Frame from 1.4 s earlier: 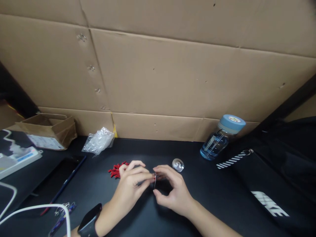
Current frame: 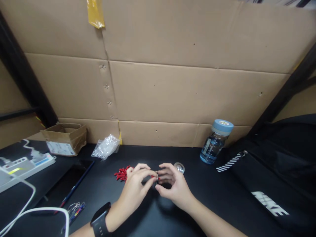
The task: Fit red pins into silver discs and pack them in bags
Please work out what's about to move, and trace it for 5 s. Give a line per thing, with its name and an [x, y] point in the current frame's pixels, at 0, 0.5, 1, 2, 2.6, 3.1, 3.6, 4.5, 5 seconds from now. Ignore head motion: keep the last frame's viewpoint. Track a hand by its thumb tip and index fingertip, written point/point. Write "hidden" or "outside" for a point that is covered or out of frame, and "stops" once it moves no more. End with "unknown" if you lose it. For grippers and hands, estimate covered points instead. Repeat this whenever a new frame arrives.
silver disc: [157, 178] [160, 176] [156, 178] [160, 171] [160, 174] [155, 169] stops
silver disc: [179, 168] [179, 168] [179, 168] hidden hidden [178, 170] [177, 169] [158, 176] [156, 177]
red pin: [153, 177] [159, 177] [154, 176] [165, 167] [162, 169] [156, 162] [156, 162] [156, 162] hidden
left hand: [155, 177]/[157, 180] [155, 178]/[161, 176] [157, 182]/[159, 168] [159, 192]/[166, 177] [159, 188]/[165, 173] [132, 163]/[133, 162] [128, 167]/[130, 166] [152, 172]/[153, 170] [152, 172]/[153, 173]
right hand: [156, 189]/[159, 168] [160, 186]/[163, 169] [158, 182]/[160, 172] [167, 167]/[167, 169] [165, 167]/[164, 167] [179, 173]/[175, 164] [179, 174]/[175, 165] [159, 184]/[160, 165] [159, 187]/[160, 168]

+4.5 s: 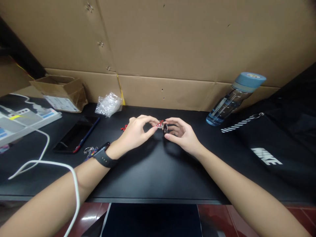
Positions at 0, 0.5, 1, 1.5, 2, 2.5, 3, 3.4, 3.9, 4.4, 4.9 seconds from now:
silver disc: [165, 128] [164, 129] [163, 130] [163, 131] [164, 130] [163, 131] [165, 130] [162, 128] [163, 134] [161, 132] [170, 125]
red pin: [158, 126] [160, 128] [161, 130] [162, 130] [162, 129] [159, 131] [164, 130] [159, 129] [163, 133] [165, 131] [174, 124]
left hand: [157, 127]/[159, 126] [158, 127]/[158, 129] [161, 130]/[162, 130] [160, 130]/[163, 130] [162, 131]/[164, 132] [161, 132]/[163, 132] [164, 127]/[166, 122] [166, 137]/[166, 122] [162, 138]/[172, 130] [160, 139]/[165, 129] [158, 142]/[164, 133]
right hand: [166, 136]/[167, 122] [165, 138]/[166, 124] [164, 141]/[165, 124] [164, 141]/[165, 124] [164, 142]/[167, 124] [162, 143]/[167, 122] [164, 139]/[169, 120] [168, 132]/[167, 125] [165, 133]/[165, 134] [169, 132]/[170, 134] [177, 124]/[177, 125]

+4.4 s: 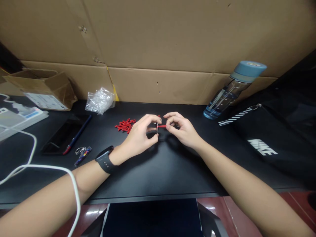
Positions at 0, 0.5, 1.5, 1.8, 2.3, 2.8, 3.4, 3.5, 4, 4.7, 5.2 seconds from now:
silver disc: [157, 128] [167, 120] [164, 120] [164, 121] [166, 120] [166, 120] [166, 120] [166, 120] [166, 120] [166, 120] hidden
silver disc: hidden [181, 120] hidden hidden [180, 122] [179, 122] [179, 121] [179, 121] [179, 121] [168, 121] [161, 127]
red pin: [162, 126] [171, 119] [166, 118] [166, 119] [165, 117] [165, 117] [165, 117] [165, 117] [165, 117] hidden hidden
red pin: hidden hidden hidden hidden hidden hidden hidden hidden [137, 122] [150, 121] [158, 128]
left hand: [157, 135]/[162, 125] [155, 138]/[160, 129] [158, 141]/[164, 138] [158, 141]/[164, 139] [158, 142]/[164, 139] [158, 142]/[163, 140] [133, 120]/[131, 119] [133, 121]/[132, 120] [135, 122]/[136, 122] [150, 121]/[151, 119] [157, 129]/[157, 127]
right hand: [166, 128]/[167, 130] [174, 119]/[175, 120] [169, 117]/[169, 119] [169, 116]/[168, 118] [180, 124]/[176, 116] [180, 127]/[176, 122] [180, 125]/[176, 119] [179, 125]/[176, 120] [178, 126]/[174, 121] [167, 130]/[166, 114] [161, 137]/[163, 119]

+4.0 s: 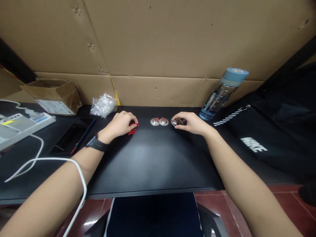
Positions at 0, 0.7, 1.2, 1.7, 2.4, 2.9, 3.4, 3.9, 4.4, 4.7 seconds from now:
silver disc: [175, 122] [165, 122] [159, 127] stops
red pin: [137, 124] [149, 122] [157, 129] [154, 128] [156, 130] [156, 130] [156, 130] [156, 129] stops
left hand: [135, 124]/[136, 124] [149, 122]/[150, 121] [156, 130]/[156, 128] [156, 129]/[156, 127] [155, 128]/[156, 129] [155, 128]/[156, 129] [155, 129]/[157, 130] [155, 128]/[156, 130] [158, 133]/[161, 120] [158, 132]/[160, 121]
right hand: [175, 127]/[172, 122] [164, 130]/[163, 116] [159, 136]/[160, 120] [158, 138]/[159, 122] [157, 139]/[158, 122] [157, 139]/[158, 121] [156, 138]/[159, 122] [157, 137]/[160, 122] [159, 133]/[162, 119] [160, 129]/[162, 119]

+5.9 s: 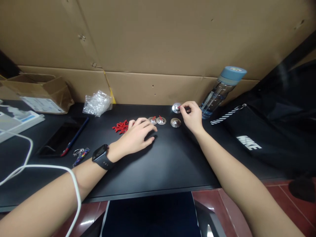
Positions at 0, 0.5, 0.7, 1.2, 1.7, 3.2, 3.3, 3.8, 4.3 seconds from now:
silver disc: [176, 108] [168, 114] [168, 116] stops
silver disc: [175, 122] [175, 122] [175, 122] [175, 122] [175, 122] [157, 128] [157, 127] [156, 127] [154, 129]
red pin: [180, 108] [171, 114] [170, 115] stops
red pin: hidden hidden hidden hidden [135, 124] [157, 129] [157, 128] [157, 128] [154, 129]
left hand: [153, 137]/[156, 132] [154, 141]/[157, 138] [154, 141]/[158, 138] [145, 127]/[148, 127] [135, 122]/[133, 124] [155, 127]/[156, 128] [155, 127]/[156, 128] [153, 126]/[155, 128] [153, 129]/[154, 131]
right hand: [182, 106]/[181, 109] [173, 111]/[172, 114] [171, 113]/[171, 115] [171, 116]/[172, 112] [175, 126]/[173, 117] [159, 137]/[159, 116] [159, 137]/[160, 116] [157, 136]/[159, 117] [156, 139]/[156, 120]

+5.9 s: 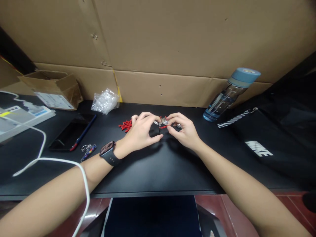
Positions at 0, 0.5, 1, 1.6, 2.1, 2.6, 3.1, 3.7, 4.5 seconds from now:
silver disc: hidden hidden hidden [180, 125] [180, 123] [173, 123] [168, 127] [164, 126] [163, 127]
red pin: hidden hidden hidden hidden [142, 122] [144, 126] [145, 127] [157, 126] [161, 129]
left hand: [162, 135]/[160, 123] [151, 125]/[153, 119] [128, 116]/[132, 118] [135, 122]/[138, 121] [139, 124]/[140, 124] [143, 122]/[143, 125] [144, 125]/[142, 127] [159, 126]/[159, 125] [160, 127]/[160, 127]
right hand: [168, 128]/[167, 128] [170, 125]/[170, 126] [168, 124]/[168, 125] [182, 124]/[182, 116] [182, 128]/[181, 120] [172, 130]/[171, 118] [168, 134]/[166, 123] [164, 136]/[164, 119] [164, 138]/[165, 118]

